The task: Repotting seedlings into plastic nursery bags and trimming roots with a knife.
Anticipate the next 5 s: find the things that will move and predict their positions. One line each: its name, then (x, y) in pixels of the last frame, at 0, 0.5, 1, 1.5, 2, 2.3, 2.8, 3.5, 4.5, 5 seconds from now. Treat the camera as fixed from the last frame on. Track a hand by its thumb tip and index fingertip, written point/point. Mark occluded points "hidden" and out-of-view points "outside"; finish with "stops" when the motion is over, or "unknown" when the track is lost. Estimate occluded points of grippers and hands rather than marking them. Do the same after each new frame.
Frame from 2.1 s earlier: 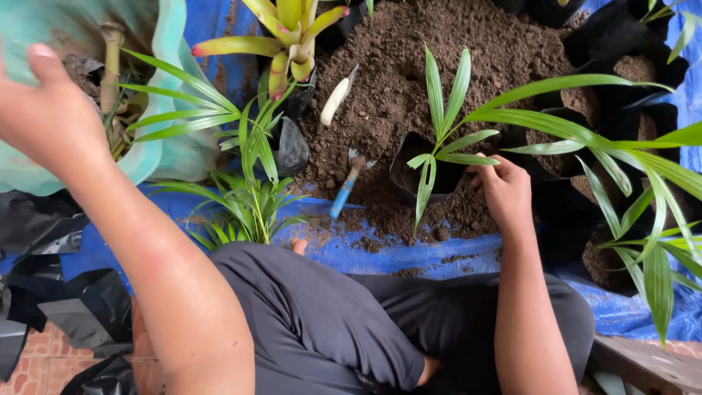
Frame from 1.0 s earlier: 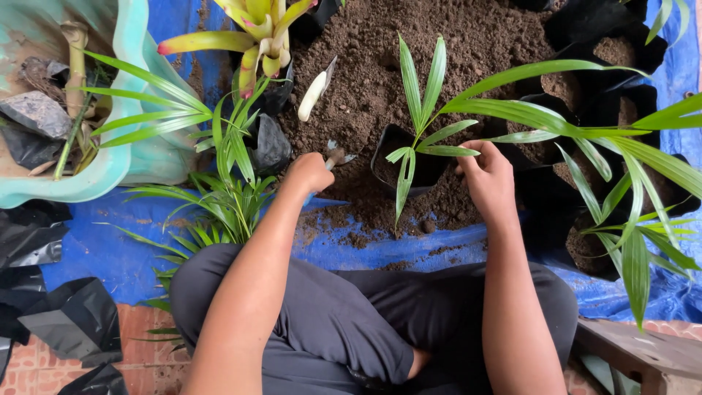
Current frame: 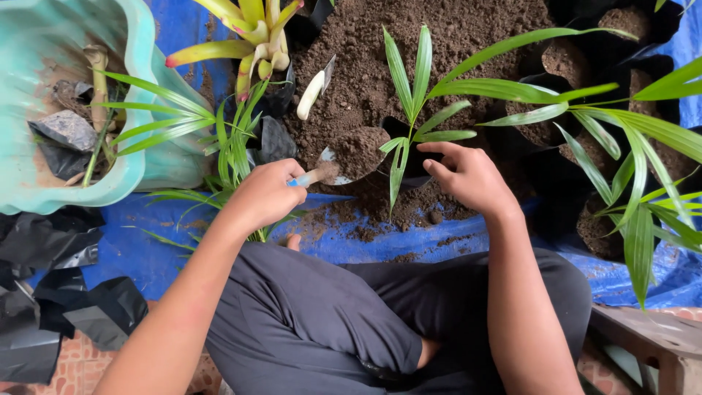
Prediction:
blue-handled metal trowel: (326, 170) (343, 165) (364, 161) (357, 152) (325, 138) (340, 130) (340, 142) stops
left hand: (300, 195)/(301, 182) (316, 168)/(314, 181) (344, 159)/(332, 179) (338, 149)/(317, 164) (323, 153)/(312, 150) (364, 133)/(350, 130) (381, 195)/(386, 180) (386, 179)/(379, 195) (388, 179)/(391, 184) (227, 116)/(225, 112)
right hand: (430, 167)/(421, 153) (430, 191)/(420, 180) (426, 195)/(419, 185) (431, 190)/(426, 176) (437, 155)/(453, 167) (432, 165)/(446, 183) (425, 181)/(435, 199) (420, 213)/(415, 204) (418, 213)/(414, 204) (415, 215)/(413, 206)

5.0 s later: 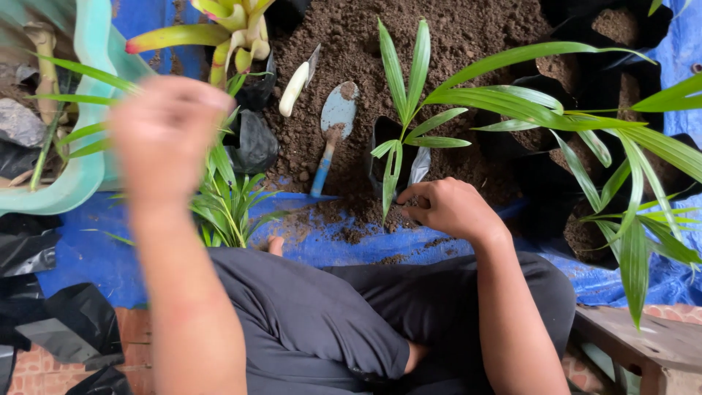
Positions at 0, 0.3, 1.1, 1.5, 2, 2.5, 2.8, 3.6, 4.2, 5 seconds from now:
blue-handled metal trowel: (332, 136) (332, 136) (332, 136) (332, 136) (332, 136) (332, 136) (333, 140) (263, 151) (347, 178) (361, 175)
right hand: (408, 214)/(406, 204) (408, 214)/(404, 205) (427, 170)/(438, 178) (445, 164)/(445, 170) (418, 210)/(434, 149) (458, 184)/(432, 159) (449, 197)/(432, 183) (428, 194)/(424, 183) (423, 192)/(419, 187) (439, 192)/(431, 184)

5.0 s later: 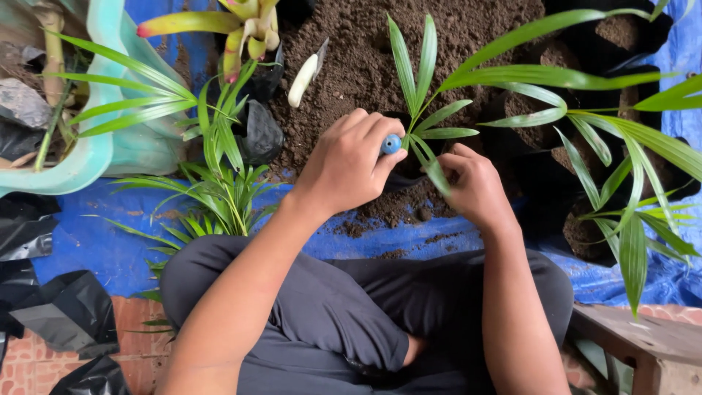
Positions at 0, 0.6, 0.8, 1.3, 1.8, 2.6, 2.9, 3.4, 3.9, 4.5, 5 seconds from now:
blue-handled metal trowel: (392, 146) (389, 145) (390, 141) (384, 135) (380, 134) (406, 164) (408, 161) (406, 162) (381, 155) (358, 144) (358, 139)
left hand: (401, 149)/(400, 134) (396, 152)/(397, 133) (399, 152)/(400, 136) (391, 147)/(390, 129) (386, 147)/(380, 129) (417, 172)/(418, 149) (419, 171)/(419, 145) (423, 173)/(421, 150) (391, 165)/(392, 146) (370, 157)/(370, 145) (371, 149)/(369, 139)
right hand: (440, 184)/(433, 175) (438, 176)/(429, 170) (437, 176)/(431, 173) (434, 172)/(428, 167) (432, 182)/(429, 172) (436, 183)/(436, 181) (441, 178)/(437, 167) (441, 180)/(438, 175) (436, 182)/(432, 173) (433, 174)/(433, 167) (428, 163)/(426, 158)

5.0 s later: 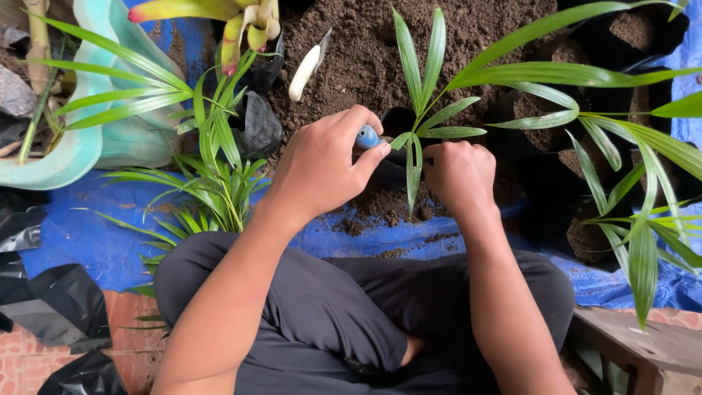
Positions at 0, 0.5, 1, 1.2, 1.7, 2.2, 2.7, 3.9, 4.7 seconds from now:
blue-handled metal trowel: (371, 138) (370, 136) (377, 136) (388, 138) (384, 150) (383, 137) (374, 125) (375, 127) (380, 133)
left hand: (378, 148)/(376, 137) (377, 145)/(372, 132) (377, 141)/(367, 128) (388, 148)/(377, 135) (383, 158)/(386, 144) (360, 139)/(374, 130) (367, 136)/(357, 119) (373, 129)/(357, 115) (383, 139)/(368, 128)
right hand: (432, 162)/(430, 157) (476, 160)/(479, 155) (476, 192)/(479, 177) (456, 149)/(456, 171) (448, 161)/(454, 180) (440, 155)/(452, 176) (443, 148)/(449, 169) (442, 148)/(444, 165) (443, 194)/(448, 154)

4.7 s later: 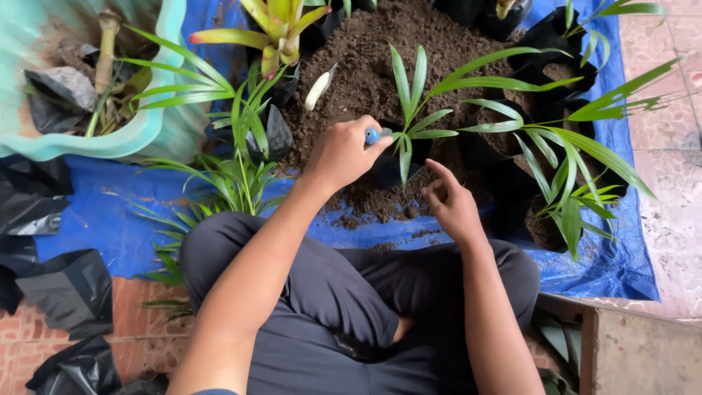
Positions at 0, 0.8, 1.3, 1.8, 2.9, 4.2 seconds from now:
blue-handled metal trowel: (382, 136) (352, 125) (350, 143) stops
left hand: (383, 141)/(371, 135) (332, 127)/(328, 133) (378, 153)/(371, 161) (376, 149)/(369, 164) (378, 175)/(390, 150) (364, 169)/(361, 137)
right hand: (424, 196)/(427, 165) (412, 187)/(412, 184) (422, 166)/(430, 173) (430, 166)/(433, 174) (385, 219)/(398, 157) (409, 182)/(419, 184)

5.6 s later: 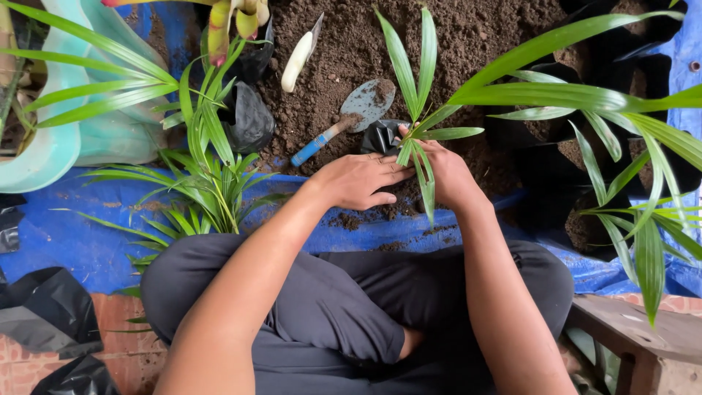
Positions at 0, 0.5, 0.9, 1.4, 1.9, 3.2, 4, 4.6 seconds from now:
left hand: (394, 197)/(412, 170) (404, 192)/(411, 173) (372, 167)/(392, 159) (366, 151)/(349, 166) (361, 158)/(359, 168) (367, 115)/(364, 88) (365, 112)/(367, 100) (361, 112)/(356, 113)
right hand: (429, 165)/(404, 147) (426, 162)/(405, 146) (420, 177)/(401, 173) (421, 172)/(397, 166) (437, 178)/(422, 167) (438, 136)/(448, 156) (448, 134)/(456, 158) (437, 137)/(447, 150)

